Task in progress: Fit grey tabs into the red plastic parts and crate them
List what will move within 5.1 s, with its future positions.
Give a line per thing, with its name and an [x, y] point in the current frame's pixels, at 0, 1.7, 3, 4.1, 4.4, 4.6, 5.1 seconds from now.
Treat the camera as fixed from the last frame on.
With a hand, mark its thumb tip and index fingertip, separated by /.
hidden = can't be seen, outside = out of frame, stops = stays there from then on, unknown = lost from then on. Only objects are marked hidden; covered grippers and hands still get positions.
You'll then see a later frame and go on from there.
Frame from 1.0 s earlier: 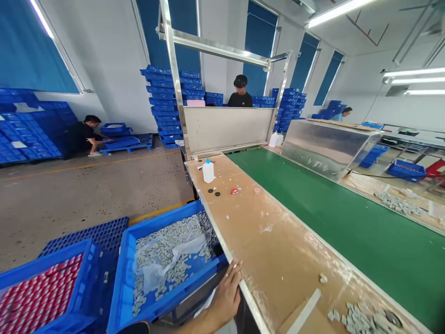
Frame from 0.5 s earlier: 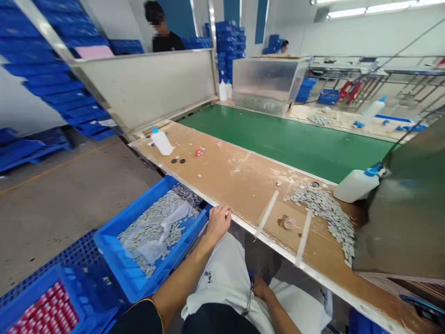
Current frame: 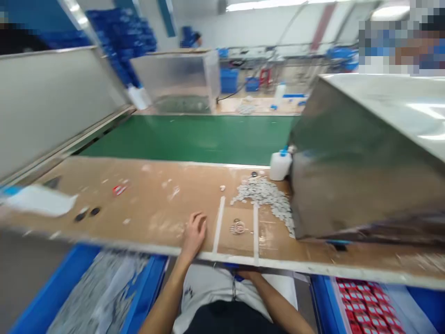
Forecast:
left hand: [202, 221]/[205, 218] [223, 249]/[227, 242] [237, 248]/[237, 239] stops

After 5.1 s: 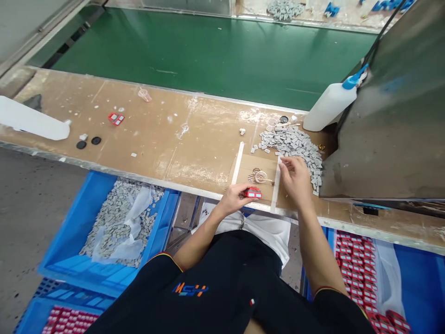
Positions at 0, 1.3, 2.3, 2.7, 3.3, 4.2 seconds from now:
red plastic part: [254, 193] [250, 201] [261, 289] [278, 317] [302, 262] hidden
left hand: [258, 199]/[259, 190] [254, 205]/[254, 199] [264, 273]/[266, 262] [269, 273]/[263, 274] [293, 257]/[295, 240] [248, 198]/[241, 192]
right hand: [278, 166]/[275, 163] [257, 196]/[255, 200] [265, 270]/[269, 246] [269, 276]/[269, 265] [296, 251]/[294, 252] outside

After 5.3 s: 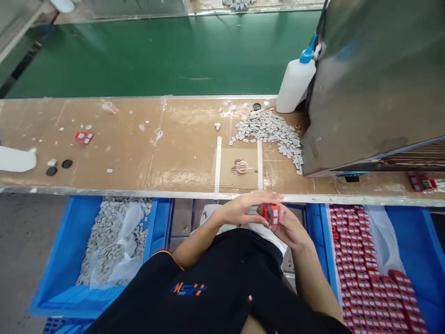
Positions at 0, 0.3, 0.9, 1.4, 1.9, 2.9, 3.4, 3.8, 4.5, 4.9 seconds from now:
red plastic part: [270, 213] [245, 202] [225, 185] [236, 184] [235, 184] [236, 186] [234, 185] stops
thin wooden glue stick: [249, 169] [249, 169] [248, 167] [247, 164] [252, 175] [244, 181] [252, 169] [246, 171] stops
left hand: [270, 227]/[281, 205] [249, 215]/[247, 198] [238, 191]/[226, 181] [239, 190]/[240, 181] [242, 190]/[242, 180] [241, 190]/[242, 180] [240, 190]/[240, 179] [237, 190]/[237, 182] stops
right hand: [279, 210]/[264, 208] [249, 195]/[246, 206] [247, 167]/[246, 170] [248, 163]/[248, 164] [255, 173]/[257, 175] [244, 180]/[245, 183] [255, 167]/[257, 168] [250, 158]/[248, 159] [267, 151]/[262, 152] [258, 163]/[256, 161]

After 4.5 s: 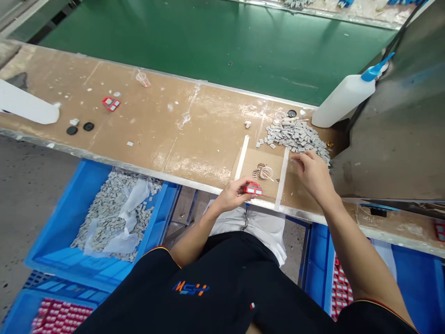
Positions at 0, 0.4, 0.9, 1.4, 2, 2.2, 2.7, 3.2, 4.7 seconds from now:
red plastic part: [253, 188] [253, 188] [254, 190] [257, 198] [254, 201] [254, 200] [257, 195] [261, 191] [255, 195]
left hand: [256, 196]/[258, 187] [257, 196]/[258, 187] [256, 197]/[261, 187] [257, 202]/[262, 189] [254, 202]/[259, 196] [253, 203]/[257, 197] [256, 199]/[255, 191] [255, 193]/[257, 191] [258, 202]/[261, 193]
right hand: [295, 161]/[288, 161] [282, 172]/[280, 169] [290, 175]/[284, 172] [264, 193]/[261, 194] [262, 196]/[261, 203] [260, 199]/[257, 204] [259, 201]/[261, 189] [259, 196]/[262, 185] [258, 198]/[260, 204]

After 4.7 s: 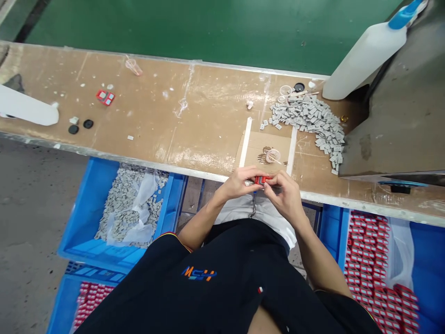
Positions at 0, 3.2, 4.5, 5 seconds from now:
left hand: [265, 187]/[268, 177] [264, 195]/[266, 187] unknown
right hand: [265, 183]/[268, 188] [274, 172]/[277, 156] unknown

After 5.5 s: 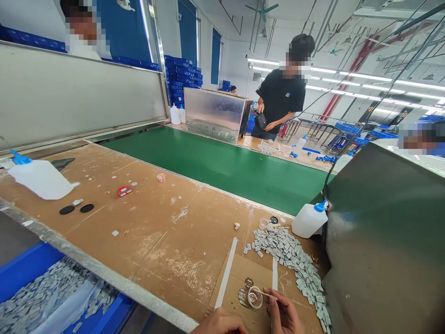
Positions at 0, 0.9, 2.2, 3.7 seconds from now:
red plastic part: hidden outside [242, 333] [241, 332]
thin wooden glue stick: [263, 293] [265, 305] outside [260, 326]
left hand: outside outside outside/[248, 328] outside/[246, 328]
right hand: [269, 298]/[267, 294] [275, 302]/[274, 300] outside [265, 331]/[263, 328]

